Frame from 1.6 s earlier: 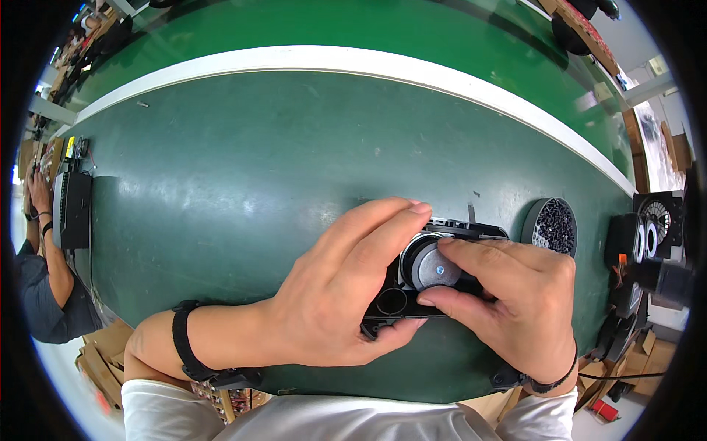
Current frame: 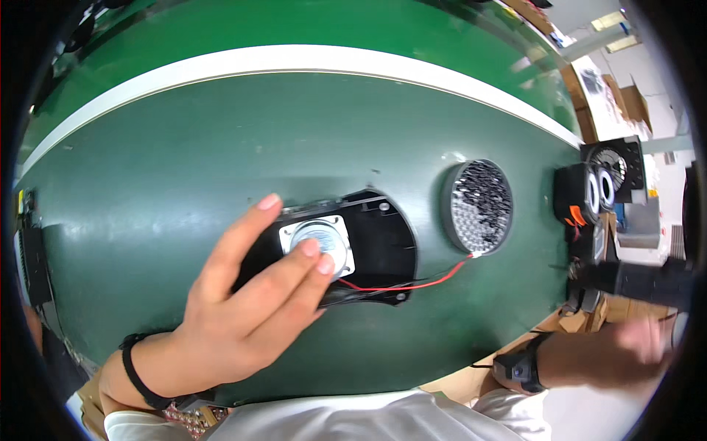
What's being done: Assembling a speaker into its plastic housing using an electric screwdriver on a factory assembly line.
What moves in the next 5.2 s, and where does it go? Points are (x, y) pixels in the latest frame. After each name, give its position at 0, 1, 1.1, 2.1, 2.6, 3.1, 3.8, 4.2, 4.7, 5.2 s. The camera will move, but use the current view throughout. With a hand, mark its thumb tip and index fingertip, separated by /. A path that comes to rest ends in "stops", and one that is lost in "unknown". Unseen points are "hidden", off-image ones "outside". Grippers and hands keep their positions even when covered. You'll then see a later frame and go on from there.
black plastic housing with speaker: (326, 249) (287, 268) (289, 268) (332, 253) (334, 249) (331, 248) (331, 248) (330, 249) (326, 248) (319, 251)
electric screwdriver: (638, 282) (585, 262) (582, 259) (552, 275) (530, 285) (517, 279) (511, 280) (503, 294) (476, 299) (614, 232)
left hand: (290, 311)/(301, 262) (261, 327)/(284, 278) (261, 326)/(286, 280) (300, 287)/(315, 269) (311, 279)/(318, 271) (313, 283)/(317, 273) (316, 283)/(317, 274) (315, 285)/(317, 278) (306, 280)/(310, 276) (291, 307)/(309, 267)

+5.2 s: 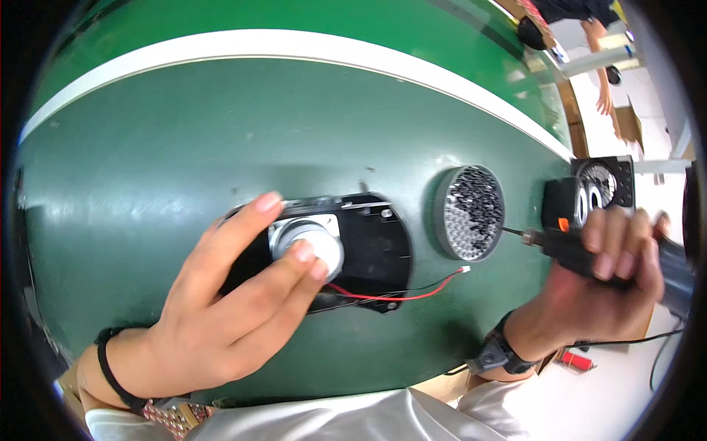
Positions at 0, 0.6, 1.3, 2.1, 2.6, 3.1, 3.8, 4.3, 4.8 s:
black plastic housing with speaker: (317, 252) (328, 250) (327, 255) (329, 258) (324, 259) (284, 260) (284, 258) (283, 258) (279, 261)
electric screwdriver: (619, 262) (584, 257) (585, 253) (588, 248) (596, 247) (610, 330) (515, 263) (472, 258) (461, 258)
left hand: (280, 309)/(306, 270) (259, 315)/(288, 271) (261, 319)/(290, 276) (281, 327)/(300, 279) (290, 321)/(296, 282) (294, 295)/(303, 287) (301, 311)/(301, 298) (302, 306)/(305, 291) (301, 306)/(302, 294)
right hand: (648, 257)/(655, 238) (588, 235)/(609, 201) (582, 228)/(602, 194) (581, 222)/(597, 194) (591, 229)/(615, 195) unknown

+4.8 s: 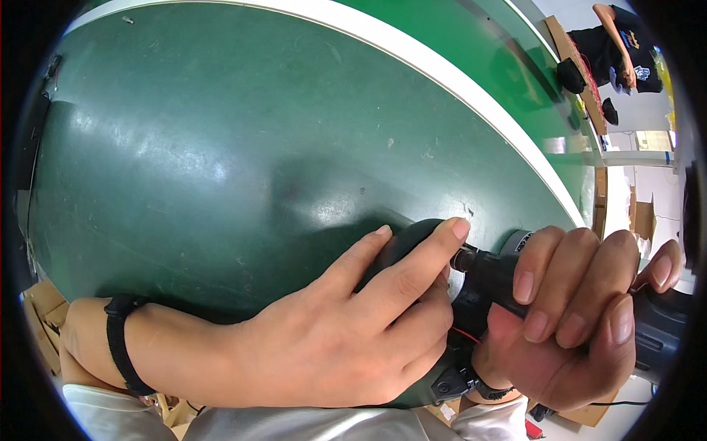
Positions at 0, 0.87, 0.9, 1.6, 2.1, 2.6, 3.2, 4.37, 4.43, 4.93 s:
black plastic housing with speaker: (451, 282) (457, 291) (461, 289) hidden outside outside outside stops
electric screwdriver: (580, 303) (613, 258) (618, 249) (641, 315) (636, 290) (628, 307) stops
black plastic housing with speaker: hidden hidden hidden hidden hidden hidden (580, 90) (551, 146) (545, 168) (480, 285)
right hand: (636, 312)/(661, 262) (582, 227)/(620, 198) (564, 210)/(607, 189) (655, 306)/(660, 288) (648, 279)/(646, 257) (651, 229)/(630, 184) (561, 88)/(576, 94) (533, 183)/(542, 163) (523, 201)/(533, 176) (536, 258)/(552, 201)

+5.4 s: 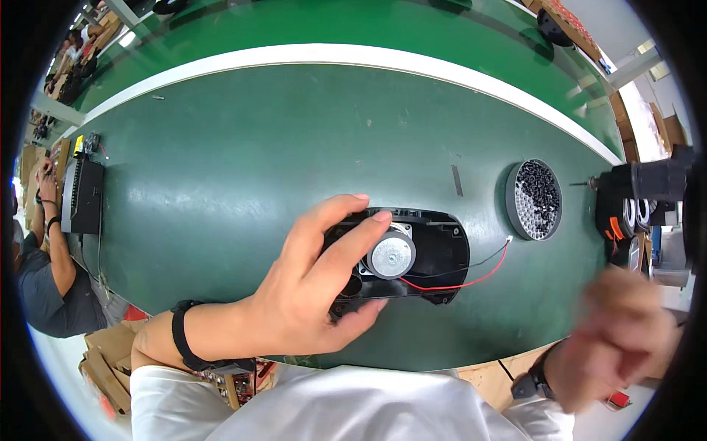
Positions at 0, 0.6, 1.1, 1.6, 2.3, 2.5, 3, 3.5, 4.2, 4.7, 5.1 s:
black plastic housing with speaker: (393, 256) (351, 252) (356, 250) (353, 246) (361, 246) (364, 244) (372, 243) (367, 243) (360, 243) (361, 239) (363, 237)
left hand: (371, 294)/(388, 217) (375, 301)/(369, 212) (374, 303)/(372, 214) unknown
right hand: (556, 373)/(592, 326) (404, 284)/(410, 237) (402, 287)/(413, 237) (401, 286)/(414, 238) (403, 285)/(414, 237) (410, 275)/(409, 231) (427, 267)/(408, 234) (420, 272)/(402, 237) (418, 283)/(404, 239) stops

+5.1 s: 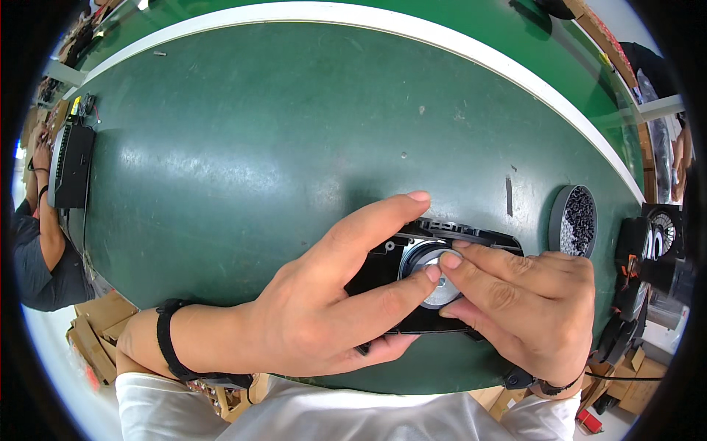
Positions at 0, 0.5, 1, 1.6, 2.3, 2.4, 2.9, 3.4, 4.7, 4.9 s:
electric screwdriver: (665, 275) (665, 275) (665, 275) (665, 275) (665, 275) (665, 275) (665, 275) (665, 275) (665, 275) (654, 297)
black plastic housing with speaker: (431, 276) (430, 277) (429, 276) (427, 274) (429, 276) (429, 276) (423, 276) (429, 270) (402, 257) (396, 255)
left hand: (398, 334)/(427, 275) (399, 329)/(431, 272) (395, 321)/(428, 271) (396, 323)/(428, 271) (396, 322)/(431, 271) (395, 322)/(431, 271) (395, 326)/(424, 272) (407, 320)/(413, 274) (367, 312)/(398, 277) (354, 311)/(394, 274)
right hand: (456, 311)/(462, 266) (460, 306)/(461, 263) (479, 291)/(463, 256) (478, 284)/(463, 255) stops

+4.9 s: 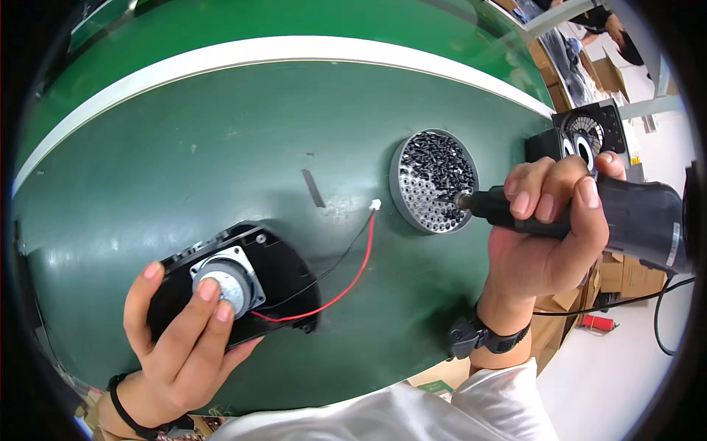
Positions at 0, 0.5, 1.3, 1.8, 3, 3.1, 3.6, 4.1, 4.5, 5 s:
electric screwdriver: (591, 215) (563, 216) (589, 229) (594, 310) (494, 346) (490, 345) (484, 330) (546, 314) (591, 186) (566, 193)
black plastic housing with speaker: (234, 283) (221, 287) (228, 290) (260, 283) (258, 280) (256, 280) (257, 277) (265, 278) (245, 279) (231, 283)
left hand: (232, 342)/(216, 306) (222, 347)/(208, 305) (230, 344)/(211, 304) (249, 311)/(243, 312) (247, 307)/(241, 315) (246, 308)/(240, 318) (248, 303)/(242, 312) (252, 308)/(251, 309) (254, 343)/(231, 303) (239, 345)/(214, 299)
right hand: (593, 194)/(596, 141) (556, 180)/(569, 134) (608, 211)/(613, 159) unknown

